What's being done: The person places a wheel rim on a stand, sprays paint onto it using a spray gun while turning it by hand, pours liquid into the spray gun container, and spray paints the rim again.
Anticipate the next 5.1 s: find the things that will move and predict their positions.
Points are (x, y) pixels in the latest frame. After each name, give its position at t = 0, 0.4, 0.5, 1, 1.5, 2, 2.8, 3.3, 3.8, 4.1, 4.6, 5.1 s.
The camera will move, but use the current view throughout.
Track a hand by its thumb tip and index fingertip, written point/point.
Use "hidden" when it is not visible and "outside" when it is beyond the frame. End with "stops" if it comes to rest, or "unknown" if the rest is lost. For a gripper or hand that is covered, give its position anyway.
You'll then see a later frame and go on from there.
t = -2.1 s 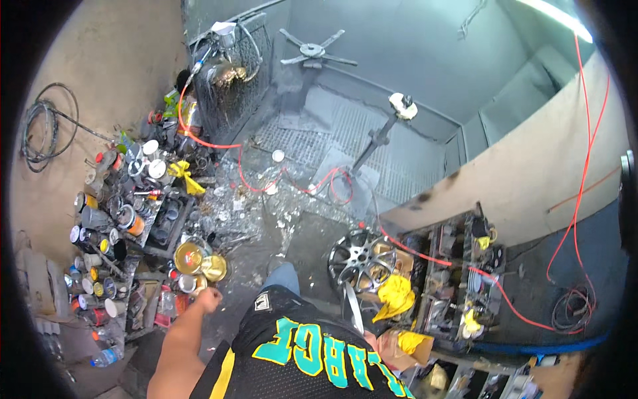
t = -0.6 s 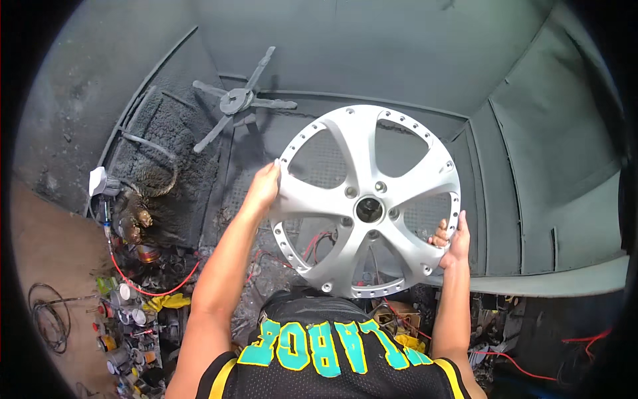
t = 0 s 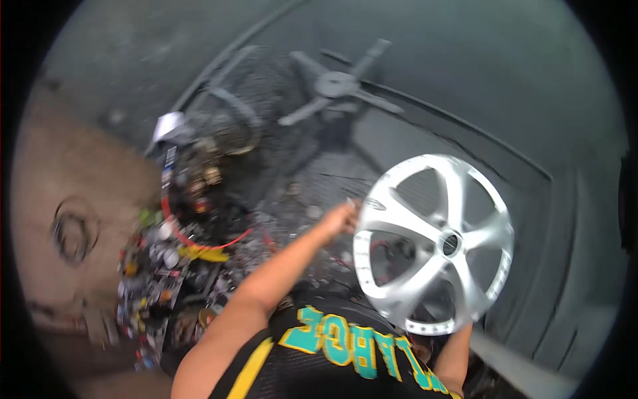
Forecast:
silver five-spoke wheel rim: (437, 244) (439, 247) (439, 247) (439, 247) (439, 247) (439, 247) (439, 247) (438, 248) (436, 247) (431, 235) (449, 263) (451, 271)
spray gun with white-topped metal cup: (173, 140) (173, 140) (173, 140) (180, 143) (287, 255) (413, 379) (412, 385) (494, 303) (513, 310) (484, 367) (428, 367) (430, 378)
red air hose: (214, 246) (214, 246) (214, 246) (189, 239) (252, 281) (299, 295) (356, 374) (392, 354) (389, 364) (404, 334) outside outside
left hand: (351, 209)/(358, 210) (219, 234)/(220, 234) (186, 201)/(183, 201) (176, 185)/(175, 188) (249, 265)/(244, 263) (342, 367)/(347, 360) (360, 353)/(372, 351) (414, 288)/(441, 271) (445, 200)/(460, 198) (426, 178)/(439, 174) (366, 310)/(395, 304) (397, 326)/(413, 323)
right hand: (475, 282)/(469, 279) (389, 290)/(388, 296) (371, 296)/(372, 302) (293, 253)/(306, 248) (270, 269)/(297, 255) (397, 354)/(421, 353) (378, 369)/(405, 349) (452, 304)/(475, 290) (474, 296)/(498, 283) (458, 348)/(478, 341) (388, 360)/(411, 346) (387, 369)/(413, 355)

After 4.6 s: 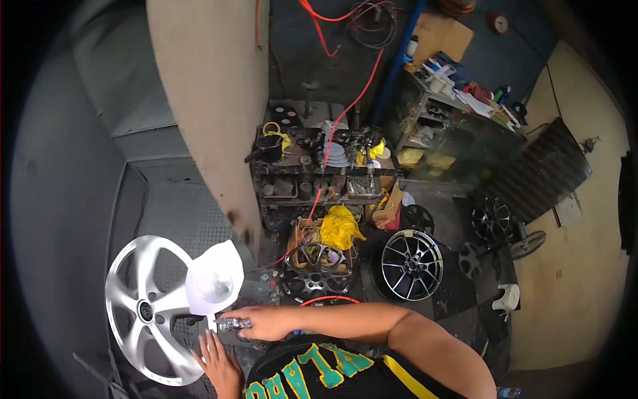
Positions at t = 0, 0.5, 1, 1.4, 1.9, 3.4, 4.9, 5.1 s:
spray gun with white-topped metal cup: (219, 299) (218, 298) (203, 303) (146, 316) (161, 211) outside outside outside
red air hose: (329, 298) (338, 291) (297, 303) (267, 311) (233, 318) (264, 377) outside outside
left hand: (228, 359)/(209, 339) (220, 333)/(214, 317) (217, 365)/(217, 343) (188, 376)/(175, 360) (281, 372)/(284, 369) outside outside outside
right hand: (240, 336)/(223, 316) (242, 337)/(220, 318) (216, 342)/(204, 327) (171, 352)/(159, 338) (164, 241)/(159, 224) outside outside outside

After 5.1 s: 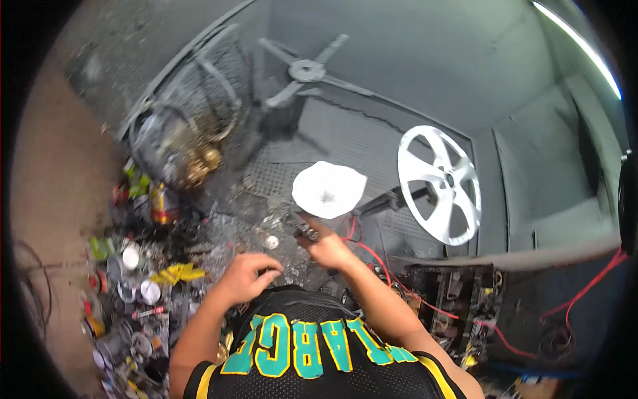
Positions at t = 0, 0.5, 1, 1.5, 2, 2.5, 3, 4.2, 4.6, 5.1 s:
silver five-spoke wheel rim: (442, 184) (442, 184) (442, 184) (442, 184) (445, 187) (448, 186) (451, 188) (476, 193) stops
spray gun with white-topped metal cup: (319, 209) (379, 238) (453, 274) (478, 290) (521, 279) (523, 300) (518, 307) (496, 306) (517, 296) (518, 317)
red air hose: (377, 259) (412, 279) (455, 305) (453, 305) (489, 264) (484, 285) (478, 295) (439, 308) (490, 289) (475, 303)
left hand: (274, 276)/(278, 269) (352, 293)/(353, 287) (439, 285)/(450, 280) (449, 298)/(451, 295) (412, 247)/(412, 245) (413, 248)/(413, 246) (414, 248)/(414, 245) (412, 282)/(410, 278) (422, 258)/(423, 246) (422, 257)/(425, 246)
right hand: (298, 243)/(298, 220) (358, 267)/(356, 241) (428, 291)/(428, 274) (458, 301)/(463, 284) (516, 285)/(504, 279) (514, 300)/(509, 297) (508, 307)/(503, 303) (483, 304)/(481, 295) (510, 301)/(501, 293) (507, 314)/(505, 311)

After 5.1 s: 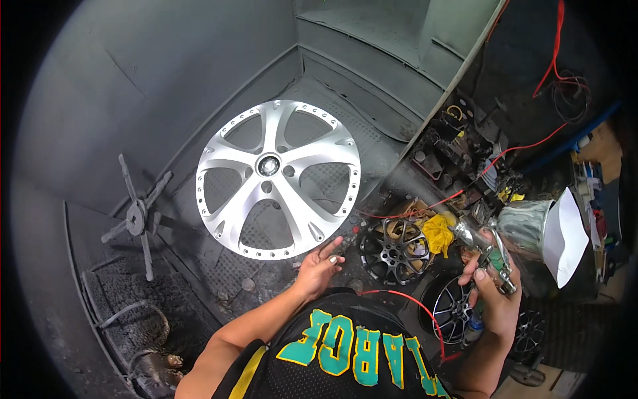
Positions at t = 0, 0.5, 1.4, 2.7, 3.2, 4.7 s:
silver five-spoke wheel rim: (276, 177) (272, 179) (253, 188) (224, 207) (223, 206) (220, 203)
spray gun with white-topped metal cup: (510, 242) (508, 252) (491, 269) (440, 330) (394, 366) (442, 340)
red air hose: (414, 300) (408, 310) (386, 307) (331, 354) (306, 359) (325, 345)
left hand: (335, 259)/(332, 236) (316, 267)/(315, 251) (300, 278)/(298, 260) (255, 287)/(252, 273) (208, 276)/(204, 263) (239, 293)/(239, 275)
right hand: (480, 272)/(485, 238) (474, 281)/(482, 246) (449, 302)/(459, 261) (384, 361)/(407, 312) (341, 398)/(368, 345) (388, 368)/(417, 320)

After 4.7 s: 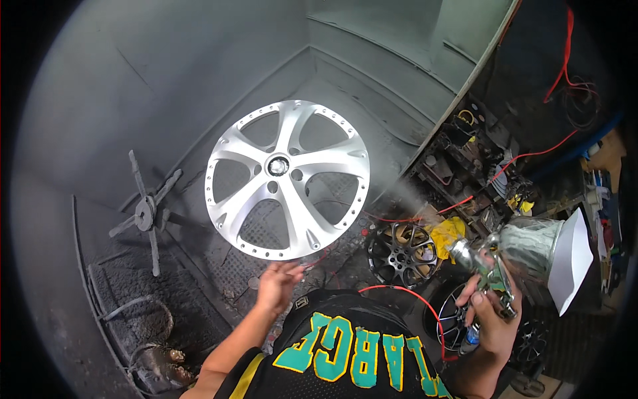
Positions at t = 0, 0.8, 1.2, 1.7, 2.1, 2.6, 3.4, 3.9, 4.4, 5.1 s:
silver five-spoke wheel rim: (285, 177) (306, 167) (306, 167) (306, 167) (306, 167) (306, 165) (303, 165) (304, 162) (301, 164) (301, 166)
spray gun with white-topped metal cup: (512, 261) (517, 227) (531, 210) (494, 245) (525, 203) (483, 226) (469, 231) (504, 191) (473, 222) (470, 228)
red air hose: (414, 294) (445, 270) (448, 278) (417, 280) (434, 266) (412, 270) (395, 260) (416, 252) (390, 257) (396, 257)
left hand: (287, 276)/(286, 258) (308, 265)/(298, 249) (311, 262)/(302, 243) (345, 260)/(330, 240) (377, 287)/(390, 279) (320, 254)/(313, 241) (365, 255)/(358, 233) (329, 254)/(320, 234) (336, 254)/(329, 237) (358, 260)/(353, 235)
right hand: (479, 293)/(487, 256) (501, 273)/(490, 234) (509, 244)/(505, 210) (490, 298)/(471, 263) (507, 247)/(502, 209) (468, 283)/(455, 244) (458, 297)/(439, 258) (481, 243)/(478, 203) (456, 286)/(443, 249) (461, 294)/(442, 257)

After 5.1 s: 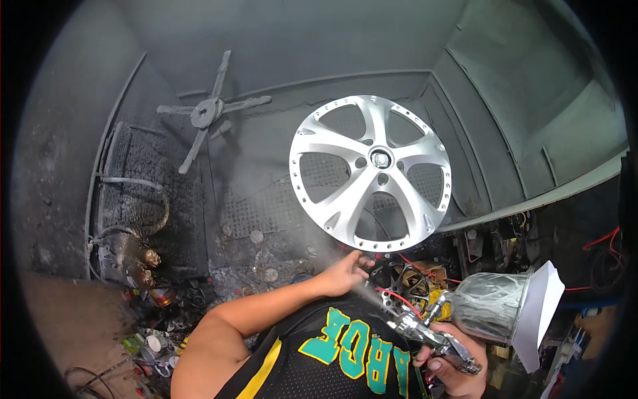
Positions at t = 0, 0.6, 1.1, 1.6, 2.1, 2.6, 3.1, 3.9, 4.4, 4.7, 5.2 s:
silver five-spoke wheel rim: (373, 170) (376, 169) (370, 169) (381, 164) (379, 163) (377, 162) (377, 163) (383, 163) (379, 168) (389, 172) (406, 183)
spray gun with white-topped metal cup: (473, 317) (505, 307) (501, 261) (545, 280) (472, 300) (514, 254) (518, 263) (530, 283) (470, 307) (509, 294) (493, 348)
red air hose: (402, 300) (413, 301) (403, 297) (428, 293) (386, 297) (411, 274) (406, 304) (422, 287) (385, 309) (415, 313) (442, 349)
left hand: (360, 277)/(370, 254) (342, 256)/(346, 238) (335, 254)/(339, 236) (328, 251)/(330, 223) (354, 293)/(369, 285) (315, 234)/(315, 217) (335, 251)/(340, 234) (320, 231)/(324, 216) (348, 296)/(363, 291) (345, 252)/(349, 242) (340, 253)/(347, 243)
right hand: (430, 365)/(435, 324) (465, 339)/(477, 304) (460, 294)/(471, 254) (511, 294)/(522, 270) (441, 344)/(441, 310) (475, 269)/(487, 241) (480, 279)/(495, 251) (490, 294)/(505, 270) (437, 345)/(439, 313) (470, 317)/(484, 283) (463, 369)/(471, 341)

